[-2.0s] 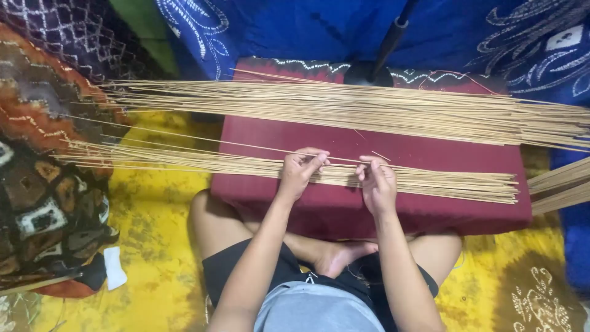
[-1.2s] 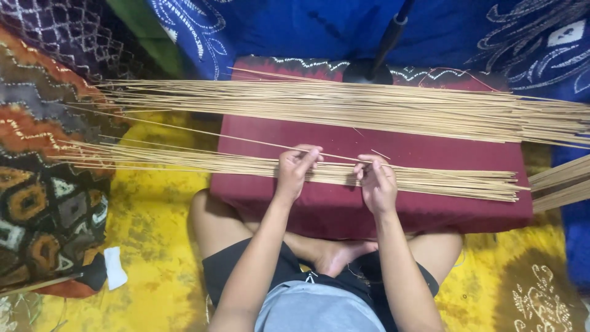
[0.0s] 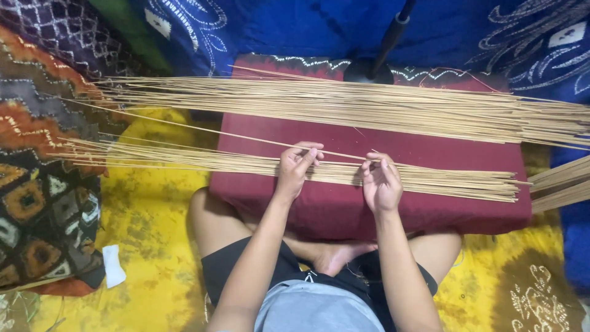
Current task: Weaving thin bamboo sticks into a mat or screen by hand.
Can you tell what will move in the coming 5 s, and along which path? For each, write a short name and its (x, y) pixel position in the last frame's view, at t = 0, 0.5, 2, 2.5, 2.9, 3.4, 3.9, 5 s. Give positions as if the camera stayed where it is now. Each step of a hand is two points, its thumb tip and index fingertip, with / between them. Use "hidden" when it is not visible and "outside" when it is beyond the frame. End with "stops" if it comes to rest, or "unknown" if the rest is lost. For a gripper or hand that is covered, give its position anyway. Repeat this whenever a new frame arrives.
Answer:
thin bamboo stick: (291, 146) (291, 145) (289, 145) (286, 147) (283, 144) (277, 142) (278, 144) (293, 147)
left hand: (317, 149)/(323, 147) (316, 151)/(320, 146) (305, 144)/(316, 146) (308, 146)/(316, 147) (303, 143)/(315, 147) (308, 145)/(319, 150) (304, 144)/(313, 145) (295, 143)/(302, 145)
right hand: (383, 161)/(370, 155) (382, 161)/(370, 157) (386, 161)/(379, 164) (383, 161)/(373, 164) (392, 163)/(375, 159) (375, 164)/(365, 160) (397, 161)/(380, 157) (383, 161)/(375, 156)

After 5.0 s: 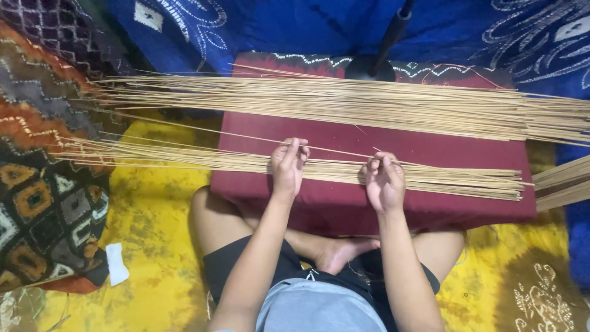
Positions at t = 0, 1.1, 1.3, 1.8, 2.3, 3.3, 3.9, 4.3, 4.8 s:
thin bamboo stick: (295, 145) (311, 151) (323, 148) (332, 152) (312, 149) (283, 147) (275, 141) (282, 142) (308, 147)
left hand: (297, 141)/(304, 142) (329, 153)/(334, 153) (304, 140)/(310, 144) (319, 147)/(325, 147) (316, 145)/(323, 146) (326, 152)/(330, 151) (308, 143)/(315, 142) (312, 146)/(319, 144) (311, 146)/(318, 145)

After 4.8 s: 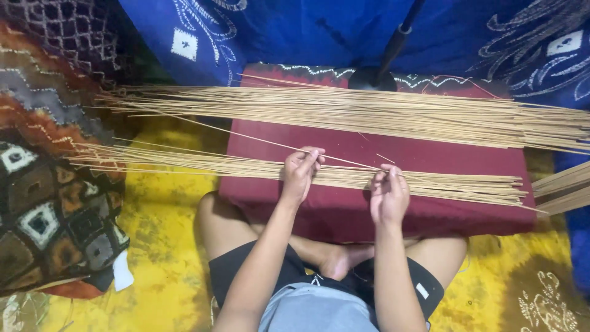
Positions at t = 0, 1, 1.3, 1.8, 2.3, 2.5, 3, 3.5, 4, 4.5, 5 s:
thin bamboo stick: (313, 153) (326, 155) (345, 158) (328, 171) (273, 158) (294, 163) (290, 162) (291, 164) (291, 163) (289, 166) (288, 168)
left hand: (317, 152)/(324, 151) (310, 147)/(319, 148) (319, 149)/(328, 149) (300, 161)/(314, 164) (334, 165)/(344, 166) (313, 163)/(323, 162) (317, 163)/(326, 164) (329, 167)/(338, 169) (317, 164)/(326, 165) (325, 169)/(329, 167) (332, 176)/(334, 173)
right hand: (393, 168)/(384, 165) (445, 182)/(433, 178) (458, 186)/(445, 180) (438, 185)/(424, 179) (402, 176)/(390, 174) (437, 180)/(427, 175) (431, 182)/(420, 176) (413, 179)/(403, 176) (415, 181)/(405, 177) (417, 182)/(408, 178) (407, 185)/(399, 189)

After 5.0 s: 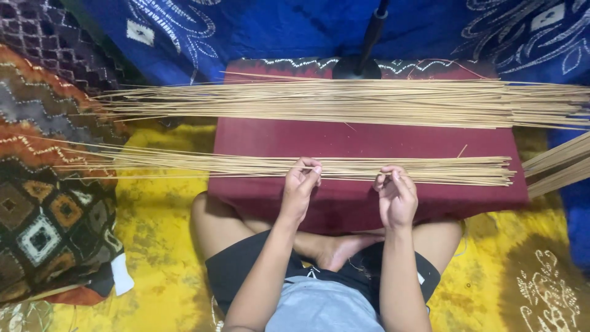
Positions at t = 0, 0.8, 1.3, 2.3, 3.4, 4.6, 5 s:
thin bamboo stick: (275, 163) (273, 164) (272, 166) (273, 167) (303, 166) (292, 164) (284, 165)
left hand: (319, 168)/(321, 165) (320, 168)/(323, 165) (320, 170)/(322, 168) (316, 170)/(317, 167) (324, 165)/(328, 164) (325, 169)/(328, 165) (324, 169)/(333, 169)
right hand: (395, 172)/(387, 177) (398, 172)/(389, 172) (397, 174)/(390, 175) (390, 175)/(377, 172) (394, 172)/(383, 171) (381, 173)/(371, 171) (386, 172)/(376, 171)

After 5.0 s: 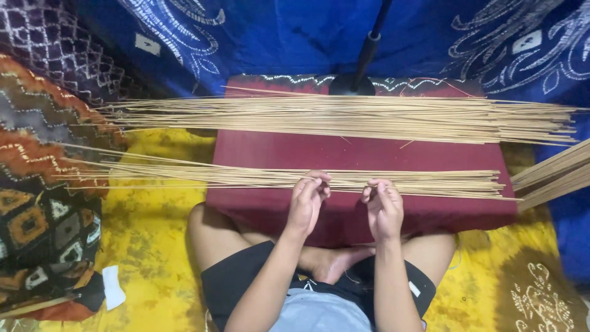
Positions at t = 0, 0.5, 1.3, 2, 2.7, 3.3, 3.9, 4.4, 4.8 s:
thin bamboo stick: (282, 175) (261, 171) (261, 167) (260, 170) (263, 176) (270, 175) (272, 177) stops
left hand: (321, 179)/(331, 180) (320, 176)/(331, 176) (295, 168)/(305, 168) (293, 168)/(303, 170) (304, 171)/(316, 177) (308, 170)/(319, 175) (312, 171)/(322, 176) (312, 174)/(322, 182) (315, 176)/(324, 183)
right hand: (381, 183)/(372, 182) (373, 183)/(360, 180) (398, 180)/(392, 176) (412, 182)/(402, 183) (397, 182)/(390, 184) (423, 184)/(414, 180) (410, 183)/(402, 187) (411, 187)/(405, 194) (414, 187)/(405, 192)

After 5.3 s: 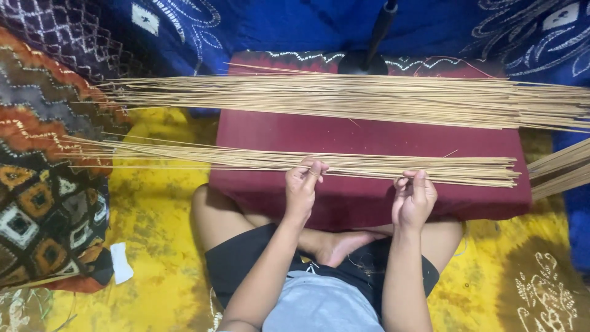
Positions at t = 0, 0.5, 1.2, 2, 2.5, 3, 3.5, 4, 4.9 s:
left hand: (318, 160)/(327, 167) (313, 156)/(322, 161) (322, 165)/(329, 161) (322, 169)/(327, 163) (318, 170)/(329, 171) (323, 172)/(328, 166) (327, 172)/(329, 167) (312, 157)/(322, 158) (309, 168)/(311, 152)
right hand: (422, 171)/(410, 174) (408, 174)/(401, 171) (410, 173)/(404, 175) (408, 174)/(401, 179) (408, 176)/(402, 179) (410, 176)/(404, 178) (412, 175)/(407, 176) (412, 182)/(403, 184) (411, 162)/(409, 159)

